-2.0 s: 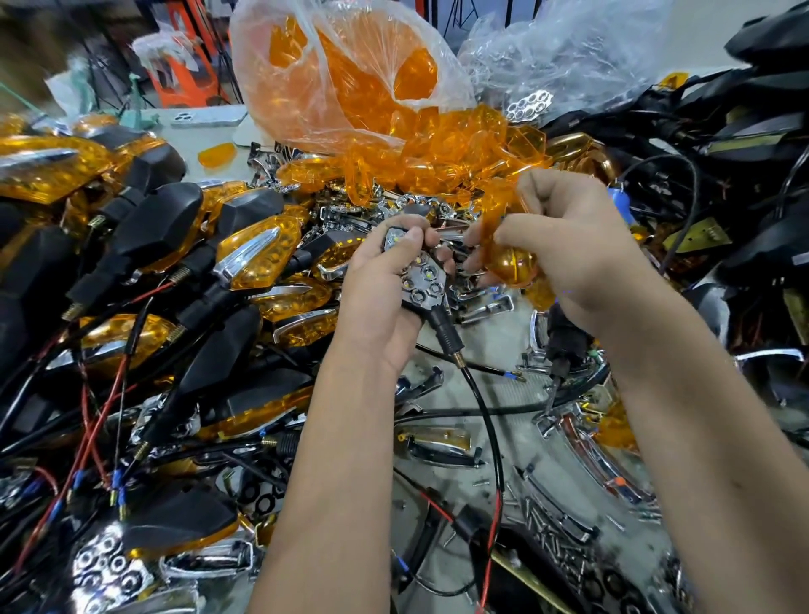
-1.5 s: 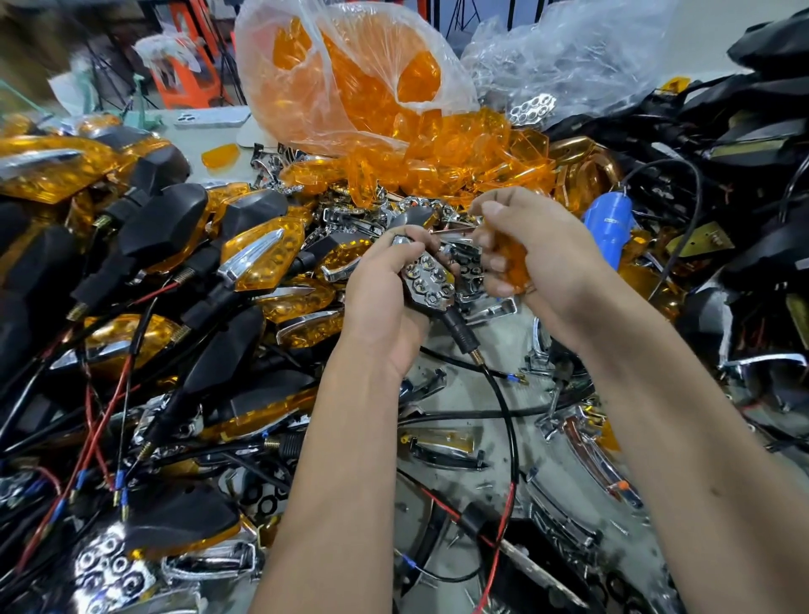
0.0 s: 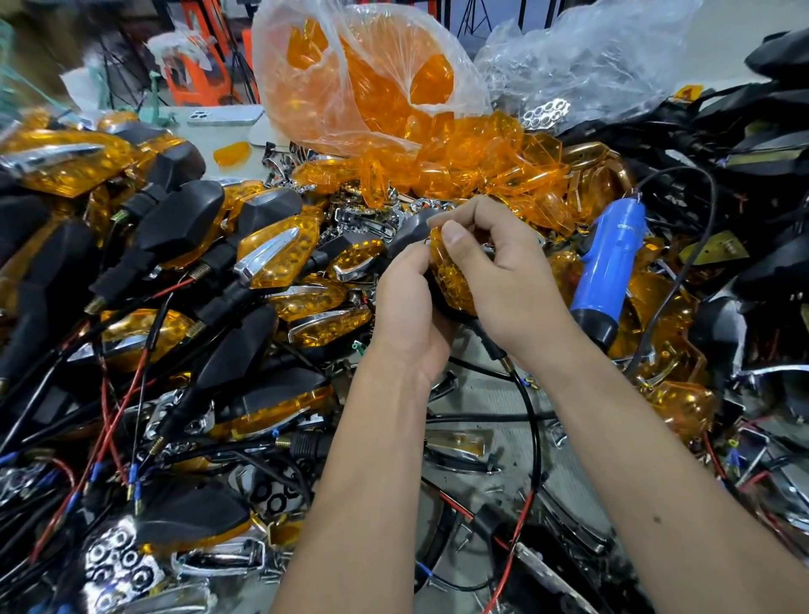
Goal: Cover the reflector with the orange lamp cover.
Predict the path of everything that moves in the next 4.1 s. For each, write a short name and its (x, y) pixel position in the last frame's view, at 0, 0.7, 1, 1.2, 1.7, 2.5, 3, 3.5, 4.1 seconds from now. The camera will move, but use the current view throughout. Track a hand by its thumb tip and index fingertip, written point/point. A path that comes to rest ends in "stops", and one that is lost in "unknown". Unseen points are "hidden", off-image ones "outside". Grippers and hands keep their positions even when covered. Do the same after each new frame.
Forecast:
black turn signal housing with cable: (450, 301) (443, 295) (452, 296) (455, 297) (475, 224) (469, 259) (442, 322) (405, 292) (412, 282)
orange lamp cover with chrome strip: (453, 270) (446, 270) (454, 267) (456, 271) (474, 241) (468, 252) (434, 292) (408, 272) (408, 261)
left hand: (443, 254)/(466, 246) (407, 244)/(465, 233) (426, 226)/(460, 224) (422, 221)/(450, 233) (432, 214)/(447, 204) (442, 218)/(452, 218) (337, 204)/(409, 264) (333, 231)/(376, 263) (322, 217)/(390, 257)
right hand: (448, 231)/(431, 231) (434, 242)/(431, 238) (452, 223)/(434, 235) (443, 220)/(457, 230) (442, 225)/(483, 236) (478, 183)/(490, 254) (439, 254)/(416, 283) (425, 314)/(409, 270) (414, 311)/(406, 262)

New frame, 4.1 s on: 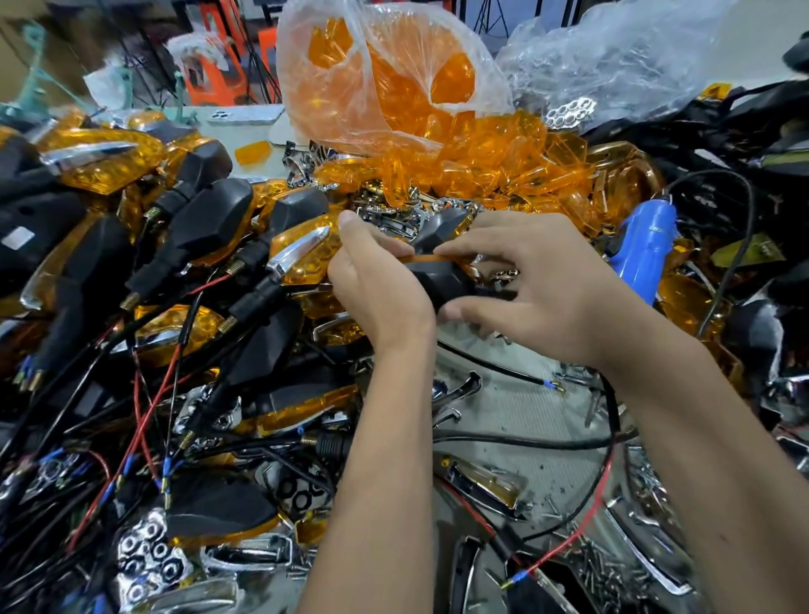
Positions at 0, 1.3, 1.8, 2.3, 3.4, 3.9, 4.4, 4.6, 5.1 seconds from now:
black turn signal housing with cable: (440, 281) (443, 296) (435, 269) (455, 270) (501, 221) (503, 216) (505, 219) (508, 235) (524, 260)
orange lamp cover with chrome strip: (436, 260) (442, 274) (438, 282) (434, 289) (485, 239) (497, 237) (497, 242) (500, 247) (524, 226)
right hand: (442, 310)/(433, 261) (444, 327)/(448, 277) (454, 269)/(449, 269) (472, 252)/(462, 296) (493, 242)/(476, 221) (492, 231)/(495, 210) (512, 227)/(479, 219) (513, 220)/(485, 243) (532, 199)/(505, 245)

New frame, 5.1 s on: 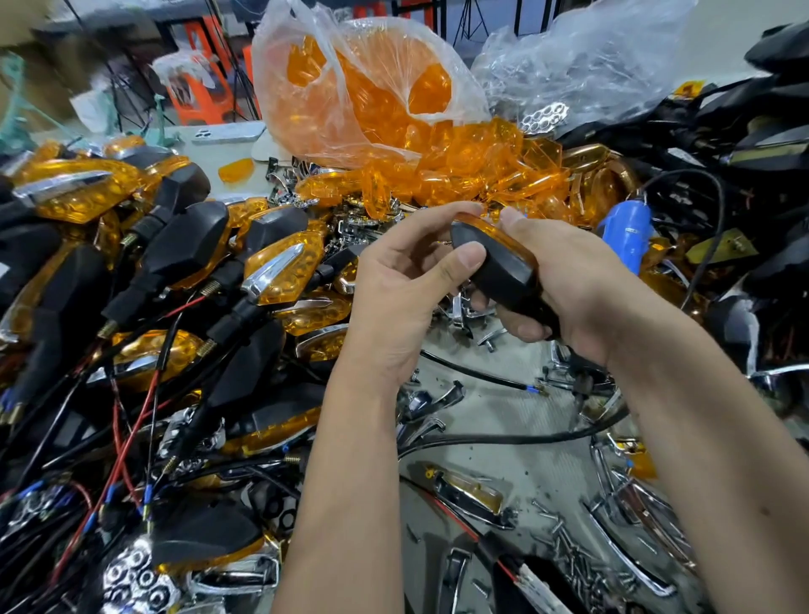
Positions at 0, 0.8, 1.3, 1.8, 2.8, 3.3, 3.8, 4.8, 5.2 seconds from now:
black turn signal housing with cable: (498, 268) (466, 256) (475, 257) (491, 256) (504, 261) (497, 237) (477, 230) (401, 289) (396, 288)
orange lamp cover with chrome strip: (496, 235) (480, 235) (470, 234) (484, 236) (485, 255) (497, 260) (476, 253) hidden hidden
left hand: (472, 247)/(468, 211) (436, 229)/(441, 244) (445, 257)/(453, 235) (454, 250)/(452, 225) (445, 254)/(454, 231) (459, 251)/(463, 219) (436, 216)/(461, 207) (384, 234)/(403, 260) (340, 215)/(412, 263)
right hand: (503, 208)/(481, 254) (458, 241)/(456, 253) (459, 271)/(468, 224) (472, 273)/(480, 214) (458, 268)/(468, 235) (484, 280)/(496, 233) (452, 275)/(476, 226) (499, 484)/(487, 470) (468, 459)/(473, 463)

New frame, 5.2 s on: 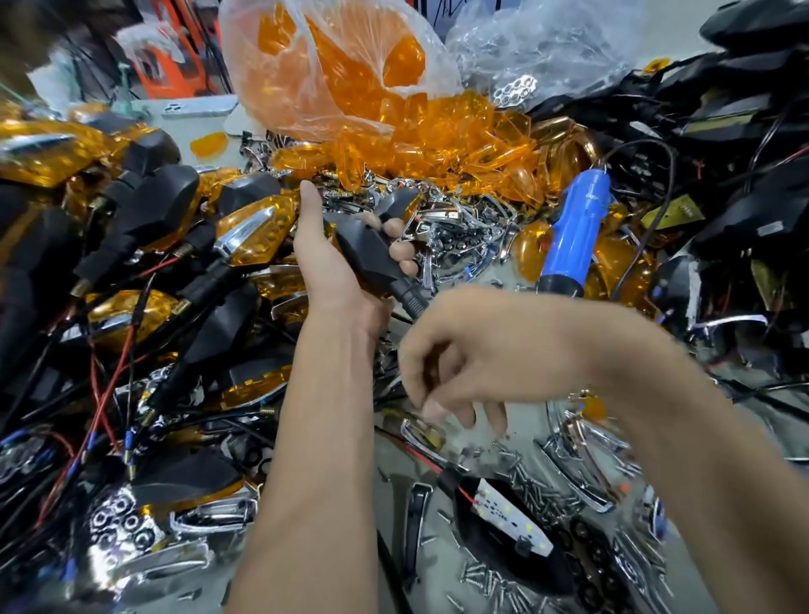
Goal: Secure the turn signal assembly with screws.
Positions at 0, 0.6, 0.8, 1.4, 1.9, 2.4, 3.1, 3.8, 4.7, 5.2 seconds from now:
black turn signal housing with cable: (367, 251) (406, 266) (412, 270) (416, 272) (413, 271) (421, 270) (450, 209) (454, 202) (436, 223) (466, 207)
orange lamp cover with chrome strip: hidden hidden hidden hidden (394, 233) (405, 235) hidden hidden hidden (454, 189)
small metal screw: hidden (417, 229) (421, 239) (424, 250) (425, 249) hidden hidden hidden hidden hidden
left hand: (311, 178)/(381, 225) (401, 194)/(423, 230) (409, 213)/(424, 238) (389, 189)/(431, 253) (393, 193)/(425, 250) (376, 171)/(479, 240) (463, 231)/(439, 184) (464, 231)/(442, 180) (467, 232)/(443, 193) (469, 236)/(448, 206)
right hand: (434, 403)/(436, 405) (430, 235)/(428, 222) (430, 244)/(434, 233) (431, 256)/(433, 252) (427, 255)/(435, 255) (438, 208)/(419, 242) (466, 193)/(463, 164) (464, 191)/(460, 165) (433, 205)/(444, 173) (492, 180)/(482, 158)

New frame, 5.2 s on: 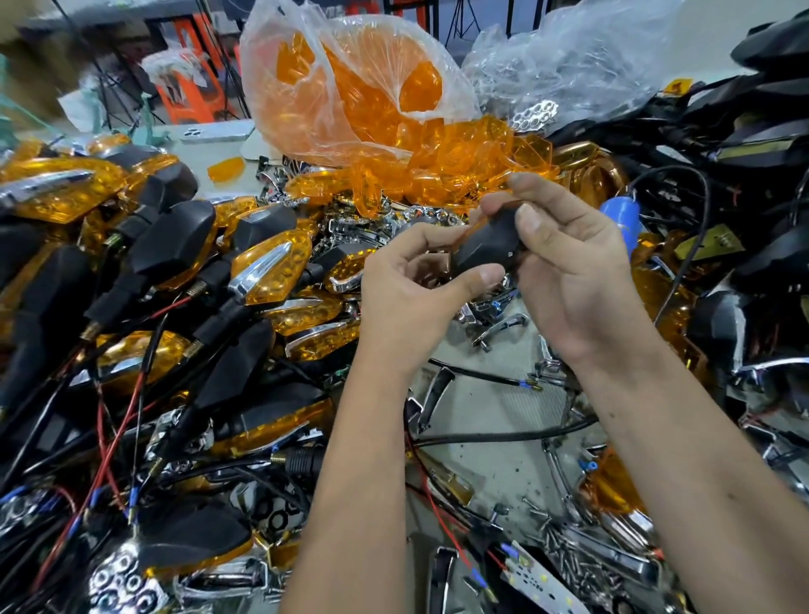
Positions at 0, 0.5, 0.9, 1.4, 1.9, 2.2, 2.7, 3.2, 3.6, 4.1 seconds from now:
black turn signal housing with cable: (490, 243) (500, 275) (463, 284) (447, 284) hidden hidden hidden hidden hidden hidden
blue electric screwdriver: (613, 247) (613, 247) (599, 278) (642, 211) hidden hidden hidden hidden hidden hidden
left hand: (494, 273)/(472, 241) (506, 279)/(469, 288) (473, 260)/(473, 267) (474, 291)/(468, 275) unknown
right hand: (519, 215)/(508, 192) (505, 211)/(489, 227) (575, 242)/(656, 236) (638, 158)/(630, 196) unknown

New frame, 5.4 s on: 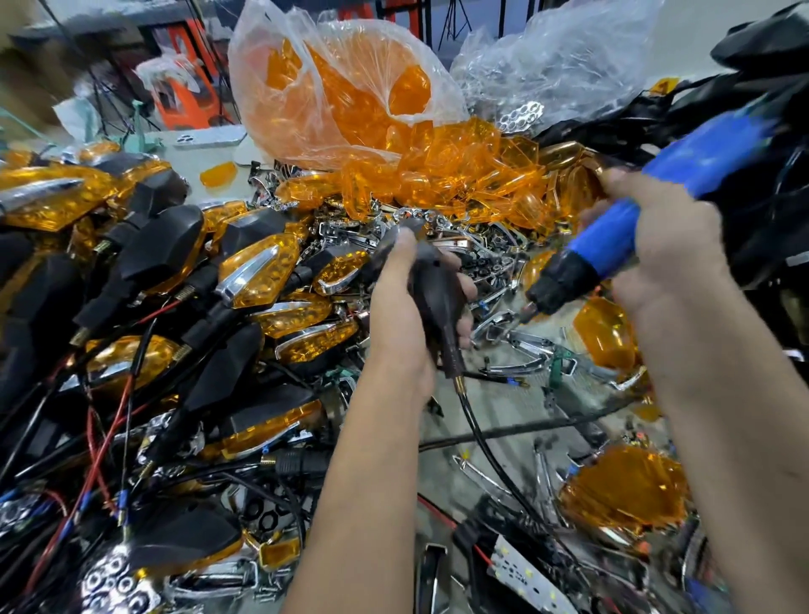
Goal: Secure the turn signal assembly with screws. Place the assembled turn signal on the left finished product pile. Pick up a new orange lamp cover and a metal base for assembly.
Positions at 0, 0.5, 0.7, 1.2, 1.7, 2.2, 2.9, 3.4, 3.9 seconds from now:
black turn signal housing with cable: hidden (451, 256) (453, 249) (306, 115) (94, 223) (112, 230) stops
orange lamp cover with chrome strip: hidden (432, 262) (424, 236) (287, 93) (119, 202) (127, 202) stops
blue electric screwdriver: hidden (541, 236) (571, 265) stops
plain orange lamp cover: hidden hidden hidden hidden hidden hidden (496, 200) (407, 241) (404, 249)
chrome metal trim strip: hidden hidden hidden hidden hidden hidden (426, 270) (447, 245) (451, 254)

